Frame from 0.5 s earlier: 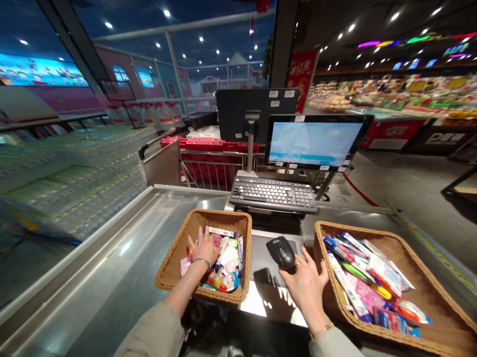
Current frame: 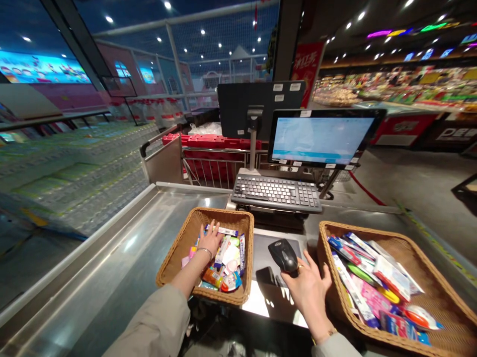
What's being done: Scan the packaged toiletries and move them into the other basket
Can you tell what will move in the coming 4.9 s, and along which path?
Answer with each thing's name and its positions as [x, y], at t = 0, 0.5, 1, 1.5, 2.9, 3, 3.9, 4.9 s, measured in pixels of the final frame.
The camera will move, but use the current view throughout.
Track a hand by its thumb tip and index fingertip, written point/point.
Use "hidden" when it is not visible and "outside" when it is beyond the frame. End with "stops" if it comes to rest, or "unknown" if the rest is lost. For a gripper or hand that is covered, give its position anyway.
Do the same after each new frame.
black handheld barcode scanner: [284, 256] [287, 258] [284, 255] [283, 256] [285, 258] [285, 257] [300, 259] [361, 276]
slim white pack with purple end: [226, 231] [226, 231] [226, 234] [225, 233] [259, 228] [261, 228] [271, 225] [310, 224]
left hand: [218, 241]/[224, 238] [222, 231]/[219, 229] [222, 233]/[220, 232] [219, 234]/[219, 233] [251, 236]/[248, 229] [252, 236]/[249, 229] [263, 232]/[261, 227] [310, 233]/[307, 227]
right hand: [285, 269]/[287, 266] [288, 269]/[290, 268] [284, 266]/[287, 266] [285, 268]/[287, 263] [293, 275]/[287, 262] [293, 275]/[287, 263] [308, 277]/[303, 263] [358, 286]/[364, 278]

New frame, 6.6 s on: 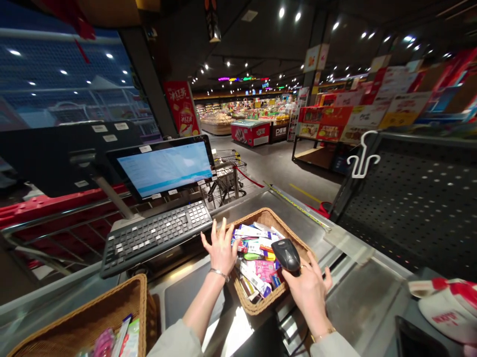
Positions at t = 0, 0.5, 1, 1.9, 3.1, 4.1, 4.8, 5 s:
black handheld barcode scanner: [286, 255] [261, 254] [227, 265] [180, 300] [178, 296] [174, 299] [170, 308] [170, 309]
rounded pink plastic package: [104, 342] [104, 342] [104, 342] hidden [99, 355] outside outside [84, 356]
left hand: [238, 238]/[235, 225] [215, 248]/[207, 233] [178, 275]/[166, 259] outside/[69, 348] [104, 349]/[94, 351] outside outside outside
right hand: [283, 265]/[287, 264] [260, 265]/[265, 259] [228, 278]/[231, 274] [183, 316]/[188, 305] [177, 311]/[184, 303] [173, 313]/[181, 307] [172, 323]/[178, 315] [173, 323]/[177, 316]

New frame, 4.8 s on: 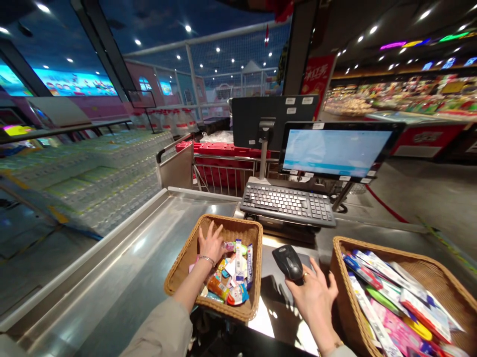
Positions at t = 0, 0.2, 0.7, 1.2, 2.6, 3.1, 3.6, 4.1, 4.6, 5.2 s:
black handheld barcode scanner: [288, 263] [289, 264] [296, 265] [306, 267] [308, 271] [309, 273] [322, 276] [345, 285] [374, 298] [404, 311]
rounded pink plastic package: [227, 248] [228, 242] [248, 234] [269, 233] [284, 235] [286, 236] [295, 238] [312, 242] [330, 246] [354, 253]
left hand: [227, 248]/[224, 245] [226, 244]/[225, 239] [243, 239]/[242, 232] [263, 237]/[262, 228] [279, 240]/[280, 234] [281, 241]/[282, 235] [289, 243]/[289, 237] [304, 247]/[304, 238] [324, 251]/[324, 242] [346, 256]/[346, 248]
right hand: [290, 275]/[291, 273] [291, 276]/[292, 273] [300, 280]/[299, 273] [313, 283]/[310, 273] [319, 291]/[312, 275] [320, 294]/[314, 278] [332, 297]/[329, 278] [352, 305]/[349, 289] [370, 309]/[378, 299] [402, 321]/[408, 315]

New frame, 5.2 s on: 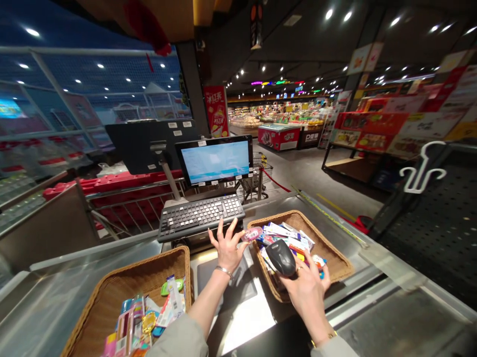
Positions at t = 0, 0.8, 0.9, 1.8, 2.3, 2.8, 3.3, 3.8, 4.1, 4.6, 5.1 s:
black handheld barcode scanner: [281, 258] [312, 260] [316, 261] [317, 258] [285, 249] [250, 255] [227, 264] [220, 271] [216, 274] stops
rounded pink plastic package: [253, 234] [273, 240] [275, 242] hidden hidden [303, 266] stops
left hand: [248, 240]/[246, 234] [270, 245]/[268, 238] [272, 246]/[271, 239] [279, 245]/[275, 231] [254, 244]/[250, 228] [219, 257]/[213, 240] [186, 278]/[178, 262] [149, 304]/[141, 289] [134, 319]/[133, 299] [132, 331]/[147, 305] [143, 331]/[155, 315]
right hand: [280, 266]/[284, 259] [309, 269]/[314, 266] [310, 269]/[317, 270] [312, 267]/[318, 265] [283, 258]/[288, 254] [251, 264]/[253, 259] [231, 275]/[232, 267] [222, 283]/[225, 279] [219, 286]/[222, 281] [218, 289]/[221, 284] [217, 291]/[223, 285]

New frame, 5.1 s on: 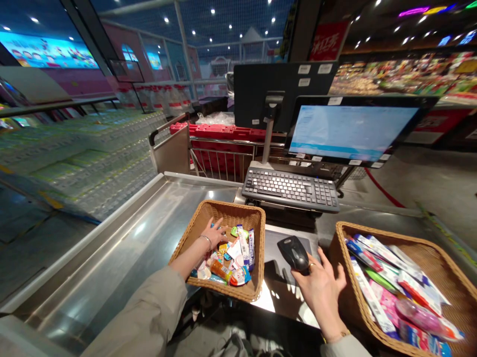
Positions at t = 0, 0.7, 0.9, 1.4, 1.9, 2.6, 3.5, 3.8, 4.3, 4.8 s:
black handheld barcode scanner: [294, 253] [294, 256] [291, 254] [292, 250] [304, 249] [311, 254] [313, 259] [317, 259] [340, 268] [372, 281]
yellow lollipop-shaped item: [223, 248] [223, 241] [223, 236] [240, 224] [268, 224] [285, 227] [289, 229] [290, 230] [304, 231] [326, 233]
left hand: [219, 248]/[229, 243] [221, 248]/[226, 241] [223, 242]/[224, 236] [238, 227]/[239, 221] [267, 225]/[267, 219] [282, 228]/[284, 223] [285, 230]/[288, 225] [286, 230]/[289, 225] [301, 234]/[302, 227] [324, 235]/[323, 230]
right hand: [294, 265]/[298, 263] [296, 267]/[298, 267] [293, 265]/[295, 264] [298, 262]/[297, 256] [312, 262]/[310, 254] [323, 270]/[318, 257] [324, 276]/[318, 261] [329, 279]/[322, 262] [348, 285]/[345, 275] [375, 296]/[379, 286]

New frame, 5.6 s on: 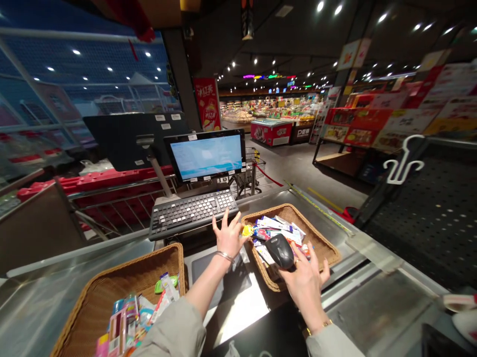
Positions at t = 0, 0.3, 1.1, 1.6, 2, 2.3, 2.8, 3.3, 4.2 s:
black handheld barcode scanner: [280, 251] [288, 250] [301, 252] [273, 248] [246, 255] [230, 263] [211, 275] [208, 277] [205, 278]
left hand: [246, 231]/[244, 229] [255, 230]/[253, 226] [270, 227]/[267, 213] [238, 228]/[232, 212] [191, 249]/[185, 233] [166, 273]/[162, 256] [141, 308]/[142, 287] [130, 330]/[138, 298] outside/[140, 350]
right hand: [281, 260]/[284, 255] [287, 258]/[292, 254] [301, 261]/[305, 256] [277, 257]/[280, 250] [252, 263]/[253, 254] [238, 272]/[236, 261] [219, 283]/[219, 275] [215, 285]/[216, 280] [211, 285]/[213, 281]

